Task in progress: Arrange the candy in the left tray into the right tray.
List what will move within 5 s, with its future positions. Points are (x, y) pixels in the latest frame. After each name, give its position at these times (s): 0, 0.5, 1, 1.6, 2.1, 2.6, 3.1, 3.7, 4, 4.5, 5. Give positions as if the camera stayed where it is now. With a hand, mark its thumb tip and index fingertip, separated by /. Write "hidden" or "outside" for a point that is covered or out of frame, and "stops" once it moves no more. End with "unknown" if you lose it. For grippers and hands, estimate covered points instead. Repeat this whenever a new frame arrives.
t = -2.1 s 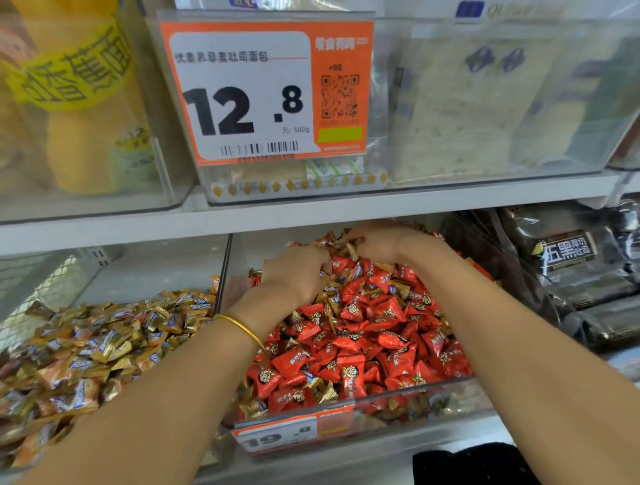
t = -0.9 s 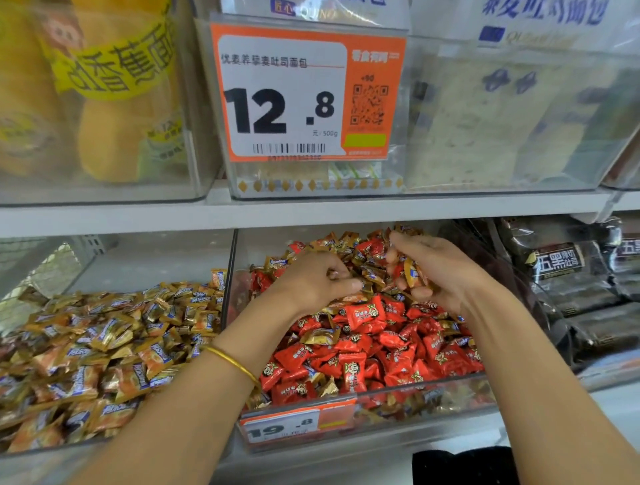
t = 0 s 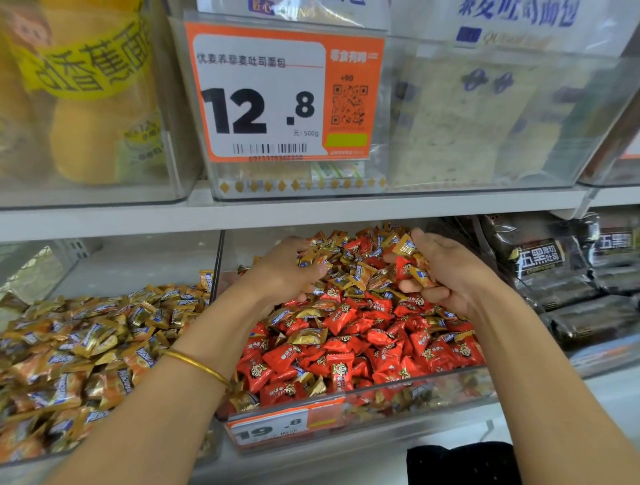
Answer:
handful of gold-wrapped candies: (413, 264) (435, 264) (430, 275) hidden hidden hidden hidden (153, 317) (102, 365) hidden hidden
handful of gold-wrapped candies: (313, 258) (340, 246) (396, 254) (342, 251) (358, 281) (332, 244) (321, 254) (115, 303) (52, 368) hidden hidden
left hand: (327, 263)/(312, 244) (357, 252)/(347, 242) (418, 262)/(415, 250) (350, 255)/(352, 233) (364, 292)/(365, 268) (342, 246)/(333, 226) (333, 258)/(330, 234) (119, 321)/(118, 300) (74, 325)/(72, 260) (216, 268)/(230, 237) (239, 265)/(254, 244)
right hand: (410, 232)/(403, 238) (436, 229)/(426, 237) (417, 245)/(421, 251) (376, 269)/(362, 266) (373, 273)/(367, 276) (379, 252)/(369, 254) (344, 280)/(350, 284) (117, 297)/(106, 315) (50, 290)/(107, 276) (304, 266)/(287, 261) (268, 289)/(272, 272)

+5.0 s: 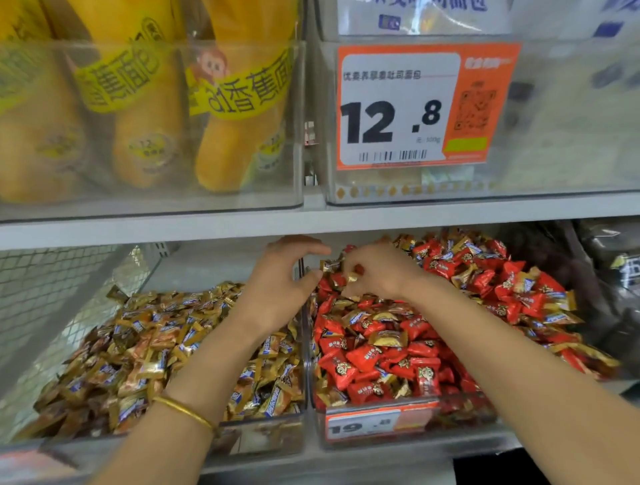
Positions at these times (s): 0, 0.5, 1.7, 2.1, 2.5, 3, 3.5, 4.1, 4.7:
handful of gold-wrapped candies: hidden (440, 257) (460, 268) (442, 276) (426, 284) (407, 293) (419, 274) (415, 300) (402, 298)
left hand: (321, 267)/(335, 246) (386, 243)/(392, 227) (379, 261)/(378, 245) (369, 258)/(364, 243) (370, 263)/(366, 246) stops
right hand: (341, 291)/(343, 274) (450, 240)/(439, 240) (457, 250)/(438, 247) (415, 275)/(415, 279) (402, 287)/(399, 288) (400, 303)/(393, 287) (411, 283)/(403, 268) (407, 311)/(403, 283) (399, 303)/(386, 277)

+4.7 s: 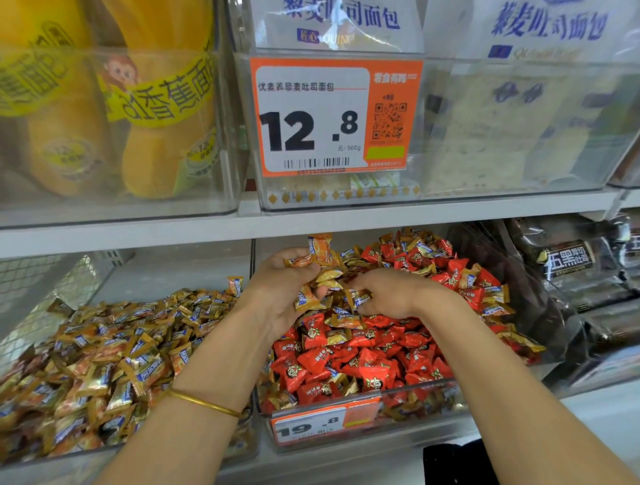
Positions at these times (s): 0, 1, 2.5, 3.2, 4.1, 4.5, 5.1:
handful of gold-wrapped candies: (315, 266) (145, 311) hidden hidden hidden hidden hidden
handful of gold-wrapped candies: (357, 298) (195, 304) hidden hidden hidden hidden hidden
handful of gold-wrapped candies: hidden hidden (342, 310) (380, 271) (342, 299) (347, 288) (383, 263)
handful of gold-wrapped candies: hidden hidden hidden (327, 281) (314, 268) stops
left hand: (322, 266)/(317, 250) (158, 320)/(152, 308) (322, 320)/(334, 299) (325, 281)/(330, 268) (311, 270)/(322, 253) (313, 270)/(320, 249) (319, 269)/(325, 251)
right hand: (353, 303)/(342, 278) (176, 304)/(185, 297) (339, 316)/(332, 297) (384, 266)/(367, 248) (341, 316)/(319, 293) (339, 296)/(331, 295) (370, 252)/(370, 247)

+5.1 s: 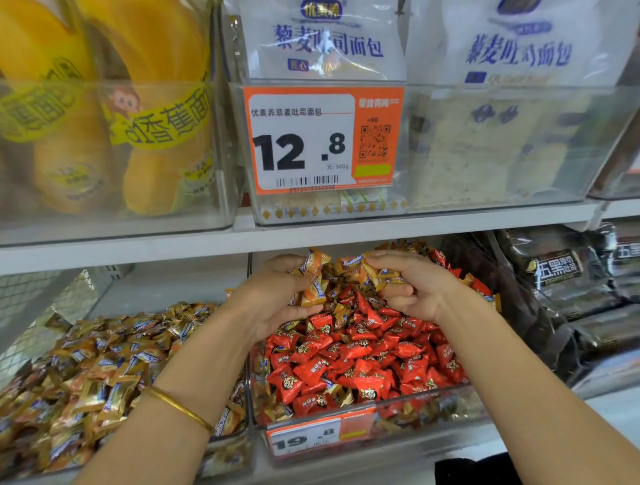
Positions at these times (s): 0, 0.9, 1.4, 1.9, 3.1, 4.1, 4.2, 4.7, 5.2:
handful of gold-wrapped candies: (378, 274) (173, 368) hidden hidden hidden hidden hidden hidden hidden
handful of gold-wrapped candies: (312, 278) (124, 380) hidden hidden hidden hidden hidden hidden hidden
handful of gold-wrapped candies: hidden hidden hidden hidden (399, 292) (387, 298) (387, 299) (406, 292) hidden
left hand: (314, 281)/(320, 263) (106, 344)/(118, 297) (273, 300)/(297, 273) (307, 283)/(322, 273) (319, 325)/(319, 321) (321, 322)/(335, 297) (323, 321)/(332, 307) (320, 279)/(327, 270) (339, 319)/(353, 323)
right hand: (364, 263)/(365, 258) (168, 299)/(180, 278) (376, 279)/(361, 271) (331, 315)/(334, 302) (398, 281)/(377, 268) (371, 277)/(371, 278) (371, 278)/(371, 279) (387, 262)/(382, 274) (359, 316)/(352, 308)

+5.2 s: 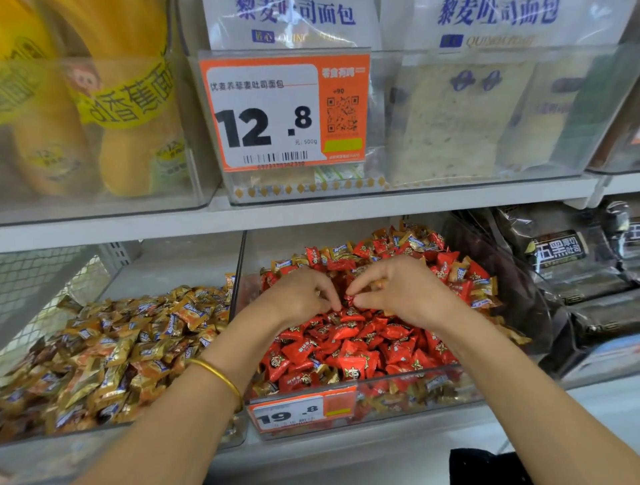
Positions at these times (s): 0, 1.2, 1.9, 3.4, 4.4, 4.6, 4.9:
handful of gold-wrapped candies: hidden (364, 334) (319, 356) (386, 282) (350, 265) (264, 270) (165, 325)
handful of gold-wrapped candies: hidden (313, 278) (305, 275) hidden (286, 289) (195, 299) (116, 294)
left hand: (330, 301)/(345, 306) (308, 267)/(310, 264) (301, 264)/(302, 262) (344, 366)/(347, 327) (286, 279)/(282, 280) (200, 289)/(194, 291) (112, 274)/(135, 270)
right hand: (348, 298)/(342, 290) (338, 355)/(327, 358) (322, 367)/(286, 354) (374, 278)/(354, 277) (338, 263)/(337, 258) (242, 271)/(233, 258) (103, 288)/(139, 283)

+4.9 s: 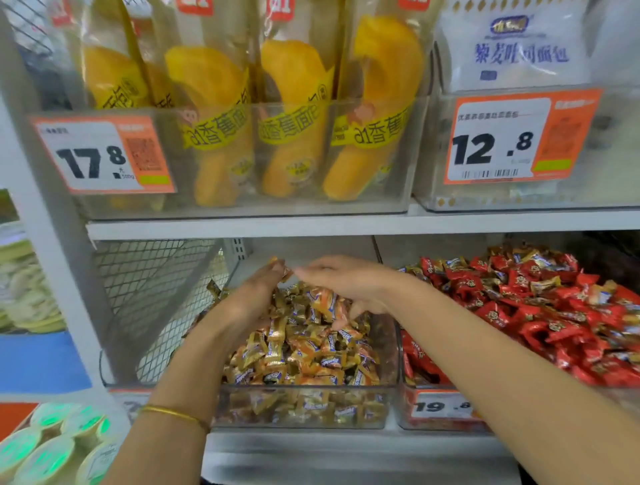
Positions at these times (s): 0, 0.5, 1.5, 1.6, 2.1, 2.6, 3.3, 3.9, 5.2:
handful of gold-wrapped candies: hidden hidden (466, 337) (477, 325) (513, 306) (510, 304) (505, 302) (525, 297) (504, 304)
handful of gold-wrapped candies: hidden hidden hidden hidden (454, 335) (440, 330) (446, 338) hidden (453, 276)
left hand: (286, 263)/(291, 262) (391, 281)/(407, 267) (457, 363)/(459, 343) (455, 369)/(463, 347) (457, 339)/(450, 326) (435, 328)/(448, 326) (459, 350)/(463, 334) (457, 361)/(474, 348) (469, 284)/(462, 267)
right hand: (289, 273)/(299, 273) (448, 278)/(431, 280) (461, 350)/(451, 322) (460, 338)/(458, 315) (497, 316)/(485, 319) (471, 379)/(437, 344) (487, 309)/(483, 302) (502, 293)/(503, 291) (496, 316)/(483, 299)

